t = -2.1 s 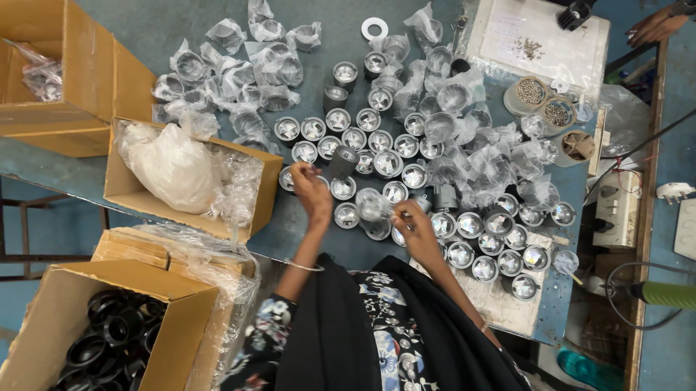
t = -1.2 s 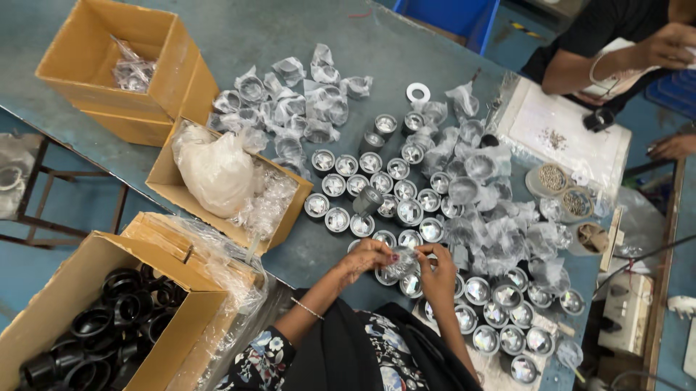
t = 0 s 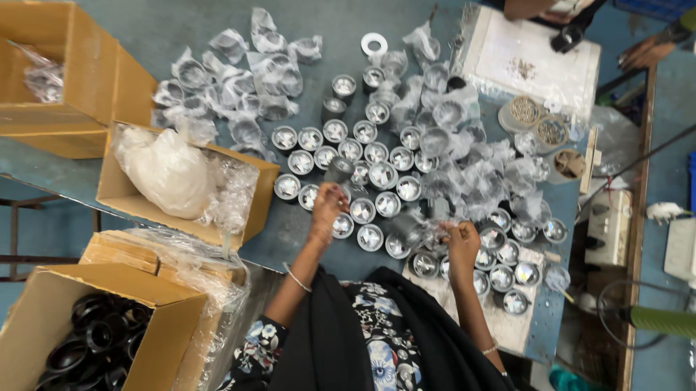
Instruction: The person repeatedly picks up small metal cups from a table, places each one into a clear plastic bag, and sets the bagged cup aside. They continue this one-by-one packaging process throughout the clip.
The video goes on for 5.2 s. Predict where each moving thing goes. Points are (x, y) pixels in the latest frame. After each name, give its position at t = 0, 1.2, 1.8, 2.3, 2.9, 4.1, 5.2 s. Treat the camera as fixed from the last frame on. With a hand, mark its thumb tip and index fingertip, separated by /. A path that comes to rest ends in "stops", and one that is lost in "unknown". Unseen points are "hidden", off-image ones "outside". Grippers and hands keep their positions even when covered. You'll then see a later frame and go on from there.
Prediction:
dark metal cup: (409, 228) (404, 222) (422, 225) (436, 223) (432, 200) (422, 191) (422, 191)
small clear plastic bag: (424, 230) (405, 219) (413, 217) (388, 212) (333, 202) (356, 210) (313, 244)
left hand: (343, 188)/(343, 188) (394, 209)/(384, 213) (398, 226)/(395, 227) (367, 209)/(364, 206) (302, 201)/(306, 192) (351, 198)/(368, 194) (318, 237)/(315, 233)
right hand: (449, 227)/(450, 233) (412, 222)/(417, 232) (430, 231)/(427, 233) (456, 229)/(447, 232) (425, 209)/(432, 204) (362, 226)/(368, 201) (469, 195)/(474, 174)

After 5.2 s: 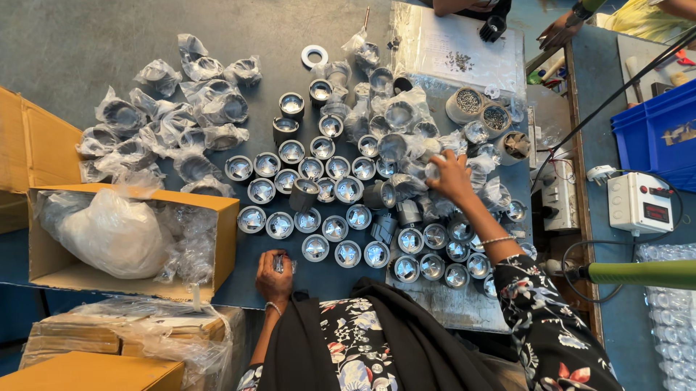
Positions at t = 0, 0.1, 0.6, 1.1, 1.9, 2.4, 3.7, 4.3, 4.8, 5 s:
small clear plastic bag: (281, 264) (282, 264) (288, 264) (290, 262) (292, 265) (292, 262) (292, 263) (293, 265) stops
bunch of bagged rings: (437, 172) (438, 167) (408, 123) (221, 114) hidden hidden hidden hidden hidden hidden
bagged metal ring: hidden hidden hidden hidden (405, 150) (412, 140) (264, 99) hidden hidden hidden
left hand: (285, 256)/(281, 252) (286, 256)/(282, 252) (292, 256)/(288, 252) (295, 252)/(290, 249) (296, 257)/(292, 254) (296, 254)/(292, 250) (294, 253)/(291, 251) (297, 256)/(293, 254) stops
right hand: (428, 184)/(429, 162) (432, 176)/(436, 155) (430, 134)/(429, 122) (235, 113)/(228, 87) (397, 164)/(419, 122) (407, 135)/(409, 130) (282, 105)/(294, 81) (372, 113)/(404, 83) (374, 139)/(397, 112) (378, 136)/(399, 121)

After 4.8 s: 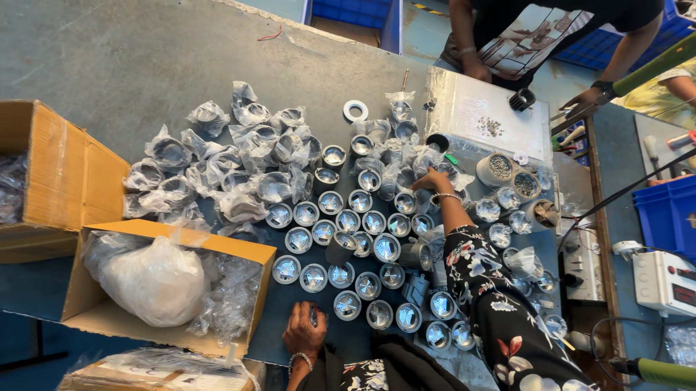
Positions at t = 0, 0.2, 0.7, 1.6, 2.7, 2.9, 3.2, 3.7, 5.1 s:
bunch of bagged rings: (425, 164) (427, 164) (453, 172) (266, 143) (267, 159) (267, 159) (267, 159) hidden hidden
bagged metal ring: hidden hidden hidden hidden (377, 132) (377, 132) (377, 135) (301, 142) hidden
right hand: (401, 191)/(424, 167) (406, 188)/(426, 175) (443, 184)/(458, 173) (266, 155)/(266, 124) (361, 160)/(375, 136) (355, 160)/(376, 132) (362, 156)/(380, 131) (284, 162)/(294, 115) (454, 226)/(469, 212)

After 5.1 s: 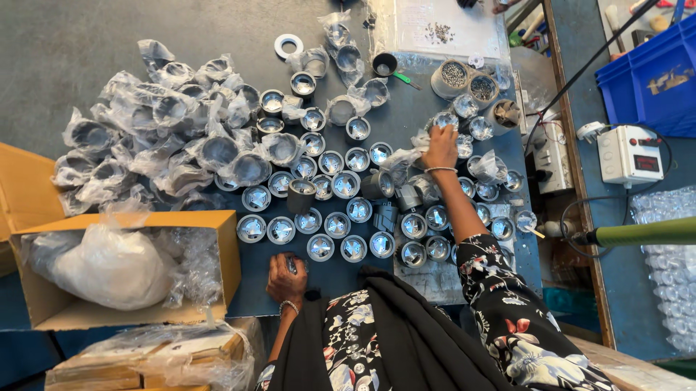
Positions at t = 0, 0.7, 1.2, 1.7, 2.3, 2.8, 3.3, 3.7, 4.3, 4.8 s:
bunch of bagged rings: (408, 160) (404, 160) (342, 126) (232, 117) (226, 115) hidden hidden hidden hidden hidden
bagged metal ring: hidden hidden hidden (397, 175) (403, 167) (261, 124) (282, 147) stops
bunch of bagged rings: hidden hidden hidden (434, 183) (434, 183) (434, 183) (426, 185) (427, 161) (349, 129) (201, 125)
right hand: (421, 148)/(432, 129) (401, 154)/(398, 146) (359, 118)/(347, 107) (262, 105)/(264, 89) (411, 152)/(417, 147) (295, 118)/(299, 103) (428, 202)/(421, 168) (434, 152)/(438, 131) (366, 129)/(342, 132) (218, 100)/(216, 70)

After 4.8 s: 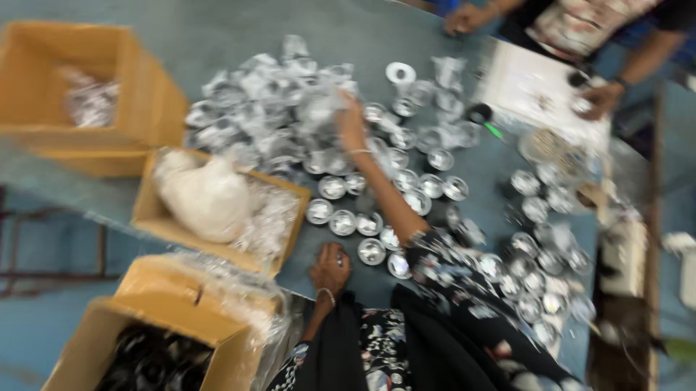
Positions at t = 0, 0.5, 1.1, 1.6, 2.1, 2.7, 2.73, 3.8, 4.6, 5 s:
dark metal cup: (371, 200) (371, 200) (371, 200) (371, 200) (365, 196) (372, 182) (379, 180) (477, 175) stops
dark metal cup: (442, 218) (442, 218) (442, 218) (444, 214) (445, 209) (471, 207) stops
bagged metal ring: (555, 238) (555, 238) (505, 185) hidden hidden hidden hidden hidden hidden hidden
dark metal cup: (465, 237) (465, 237) (465, 237) hidden hidden (457, 235) (456, 235) (494, 195) stops
dark metal cup: (442, 248) (442, 248) (442, 248) (442, 248) (442, 248) (442, 248) (442, 248) (430, 255) (469, 230) (469, 230)
dark metal cup: hidden (524, 266) (524, 266) (524, 266) (524, 266) (524, 266) (524, 266) (524, 266) (516, 261) (518, 223)
left hand: (345, 250)/(340, 246) (340, 255)/(336, 250) (338, 251)/(335, 247) (336, 249)/(333, 243) (372, 208)/(346, 176) (378, 204)/(358, 177) (388, 200)/(367, 171) (463, 232)/(466, 195) (411, 269)/(420, 240) (436, 258)/(440, 227)
right hand: (332, 99)/(339, 76) (456, 176)/(490, 160) (491, 193)/(499, 190) (398, 211)/(407, 172) (428, 214)/(444, 192) (444, 245)/(467, 222) (443, 247)/(465, 225) (412, 273)/(420, 248) (481, 272)/(515, 253) (488, 227)/(511, 212)

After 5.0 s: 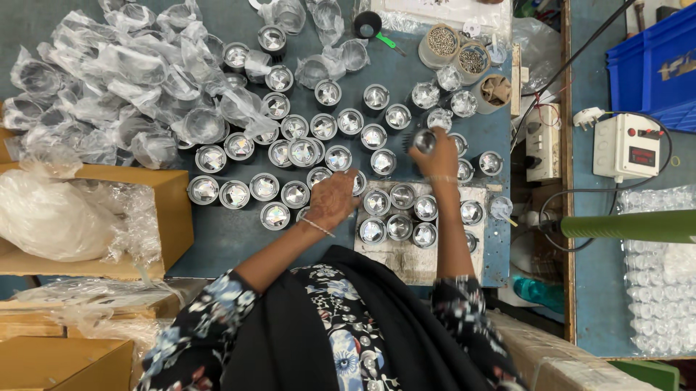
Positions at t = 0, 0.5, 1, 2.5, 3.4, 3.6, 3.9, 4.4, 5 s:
dark metal cup: (422, 142) (436, 123) hidden hidden hidden hidden hidden hidden hidden
dark metal cup: (434, 164) (434, 164) (435, 146) hidden hidden hidden hidden hidden hidden
cluster of metal cups: (266, 198) (266, 198) (266, 198) (293, 185) (319, 150) stops
plastic-wrapped metal cup: hidden hidden hidden (340, 223) (325, 194) (318, 209) (312, 212) (314, 198) (300, 199)
left hand: (362, 198)/(359, 165) (445, 357)/(449, 314) outside/(576, 314) (315, 208)/(248, 172) (337, 173)/(283, 120) (306, 175)/(290, 143) (304, 222)/(303, 209) (313, 206)/(308, 196) (286, 195)/(283, 195)
right hand: (412, 150)/(432, 128) (424, 121)/(461, 108) (420, 155)/(440, 129) (334, 211)/(333, 192) (322, 189)/(331, 179) (313, 222)/(317, 185) (320, 217)/(319, 205) (321, 196)/(322, 190) (323, 192)/(328, 192)

